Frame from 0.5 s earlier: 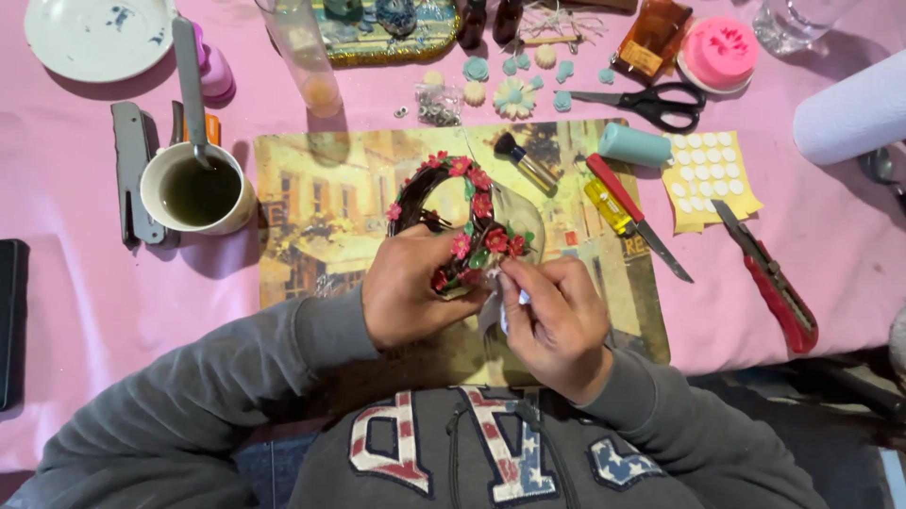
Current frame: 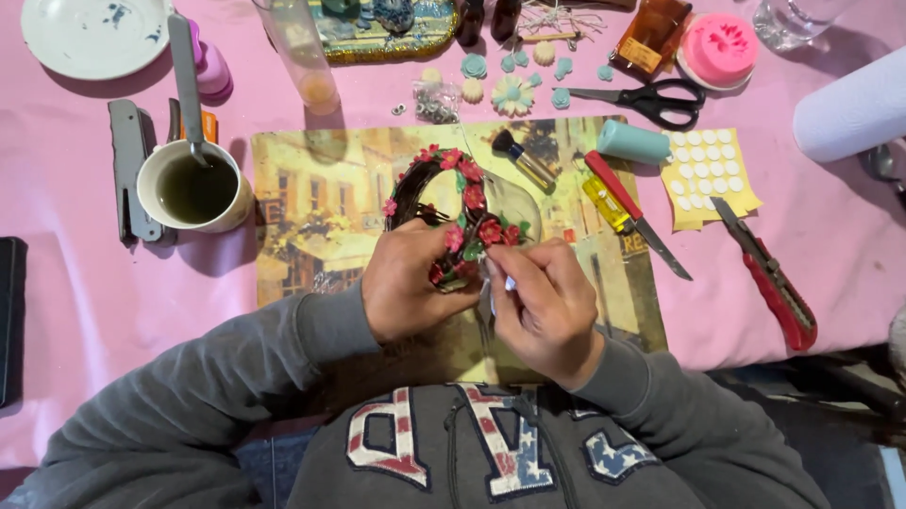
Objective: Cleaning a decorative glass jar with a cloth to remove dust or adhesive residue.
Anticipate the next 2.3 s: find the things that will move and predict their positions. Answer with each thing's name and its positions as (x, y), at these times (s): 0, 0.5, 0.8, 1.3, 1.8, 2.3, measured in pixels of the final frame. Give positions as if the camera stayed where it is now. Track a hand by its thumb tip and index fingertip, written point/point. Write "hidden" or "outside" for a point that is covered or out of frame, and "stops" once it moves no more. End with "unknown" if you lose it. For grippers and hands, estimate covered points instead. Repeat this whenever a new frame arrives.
small white cloth: (495, 286) (497, 292) (498, 297) (502, 311) (501, 313) (558, 366)
left hand: (493, 288)/(459, 271) (499, 286)/(465, 277) (497, 288)/(464, 277) (499, 286)/(464, 283) (496, 286)/(463, 282) (474, 286)/(452, 262)
right hand: (494, 258)/(495, 251) (496, 264)/(496, 255) (494, 265)/(492, 258) (499, 275)/(492, 275) (496, 278)/(488, 275) (548, 332)/(574, 326)

